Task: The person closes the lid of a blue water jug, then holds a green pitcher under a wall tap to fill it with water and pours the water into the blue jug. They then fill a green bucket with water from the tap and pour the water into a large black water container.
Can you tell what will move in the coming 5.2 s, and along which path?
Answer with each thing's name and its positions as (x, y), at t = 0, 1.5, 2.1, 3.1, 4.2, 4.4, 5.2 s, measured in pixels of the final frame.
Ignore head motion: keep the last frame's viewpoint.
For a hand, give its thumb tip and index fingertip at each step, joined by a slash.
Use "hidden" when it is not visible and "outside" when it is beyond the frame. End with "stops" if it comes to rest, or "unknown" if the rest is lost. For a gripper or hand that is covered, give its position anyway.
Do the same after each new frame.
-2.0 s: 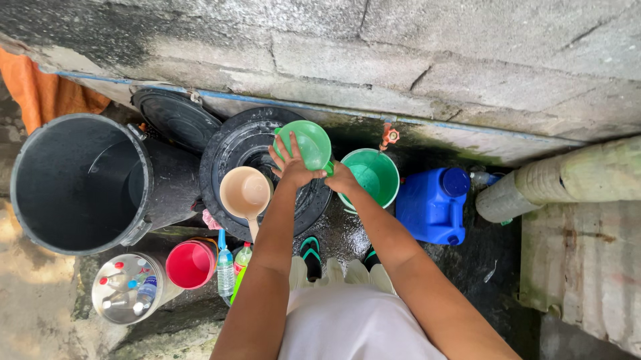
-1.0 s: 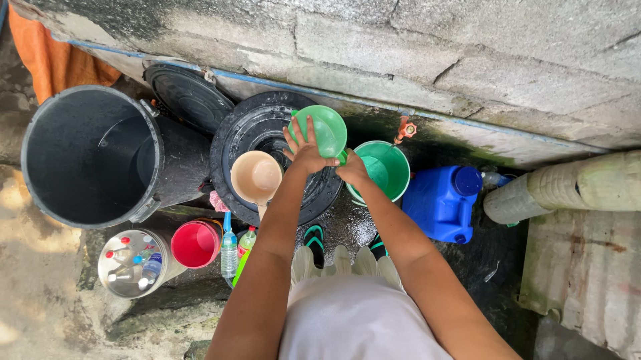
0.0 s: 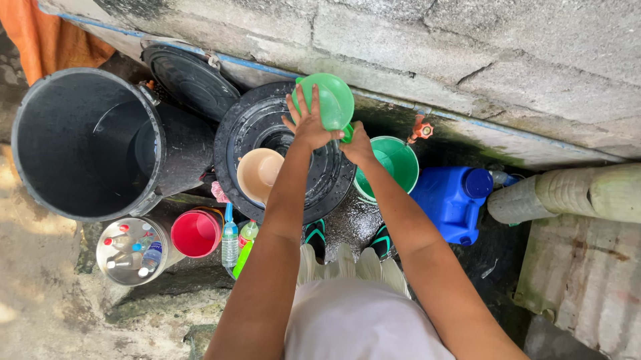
left hand: (344, 140)/(312, 83) (386, 152)/(382, 124) (390, 171)/(385, 155) (405, 183)/(399, 168) (395, 203)/(387, 187) (390, 207)/(383, 190) (414, 194)/(406, 177)
right hand: (334, 141)/(347, 119) (428, 154)/(442, 145) (418, 134)/(432, 110) (440, 166)/(457, 140) (426, 203)/(444, 179) (413, 211)/(430, 185) (441, 195)/(454, 174)

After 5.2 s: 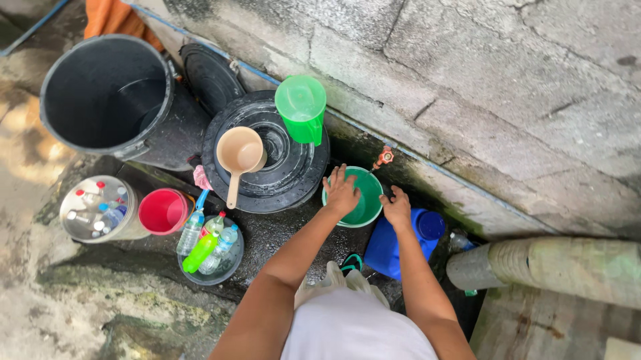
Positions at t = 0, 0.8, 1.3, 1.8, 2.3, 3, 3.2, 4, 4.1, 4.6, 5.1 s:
left hand: (359, 190)/(356, 175) (356, 170)/(353, 157) (334, 143)/(331, 133) (332, 137)/(313, 117) (332, 145)/(312, 123) (331, 150)/(313, 125) (331, 150)/(313, 125) (328, 152)/(315, 125) (328, 152)/(315, 125) (323, 149)/(317, 125) (320, 149)/(316, 124)
right hand: (377, 189)/(392, 177) (383, 172)/(394, 162) (385, 175)/(393, 164) (393, 179)/(401, 173) (393, 182)/(400, 176) (391, 180)/(397, 175) (390, 179)/(396, 173) (376, 170)/(382, 163) (375, 170)/(381, 163) stops

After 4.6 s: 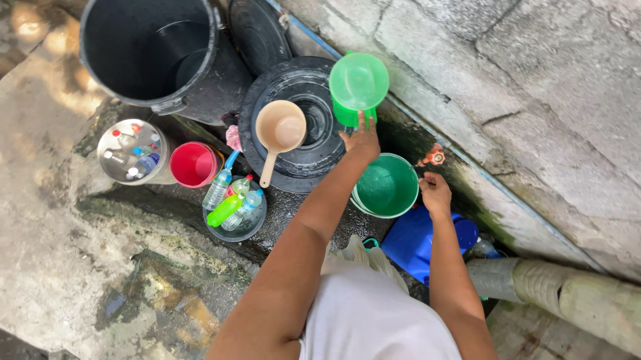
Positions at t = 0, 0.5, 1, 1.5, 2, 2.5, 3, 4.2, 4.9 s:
left hand: (371, 144)/(370, 114) (368, 143)/(369, 113) (376, 151)/(367, 120) (396, 176)/(389, 161) (396, 189)/(390, 173) (384, 194)/(380, 181) (360, 193)/(359, 181) (385, 196)/(384, 184) (392, 173)/(393, 163)
right hand: (419, 175)/(425, 169) (422, 177)/(427, 173) (437, 190)/(443, 184) (445, 201)/(450, 197) (453, 208)/(457, 202) (441, 209)/(446, 203) (406, 207)/(412, 203) (431, 202)/(437, 196) (443, 172)/(453, 159)

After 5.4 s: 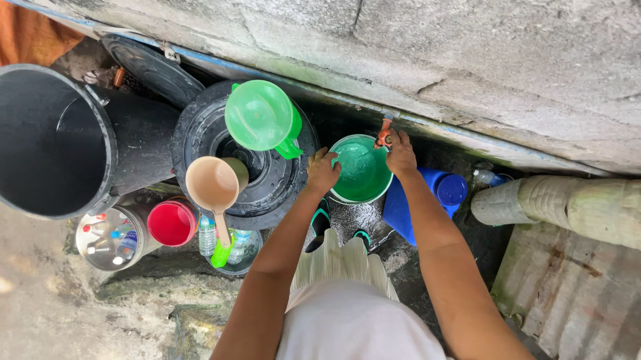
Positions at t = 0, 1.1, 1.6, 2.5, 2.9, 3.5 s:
green plastic pitcher: (263, 118) (263, 118) (263, 118) (269, 116) (280, 135) (276, 138)
left hand: (341, 162)/(338, 150) (333, 169)/(325, 151) (287, 175)/(275, 160) (265, 138)/(241, 114) (272, 150)/(235, 119) (279, 178)/(252, 150)
right hand: (387, 149)/(388, 120) (368, 162)/(378, 129) (313, 180)/(323, 145) (274, 159)/(282, 143) (287, 176)/(291, 160) (285, 178)/(290, 166)

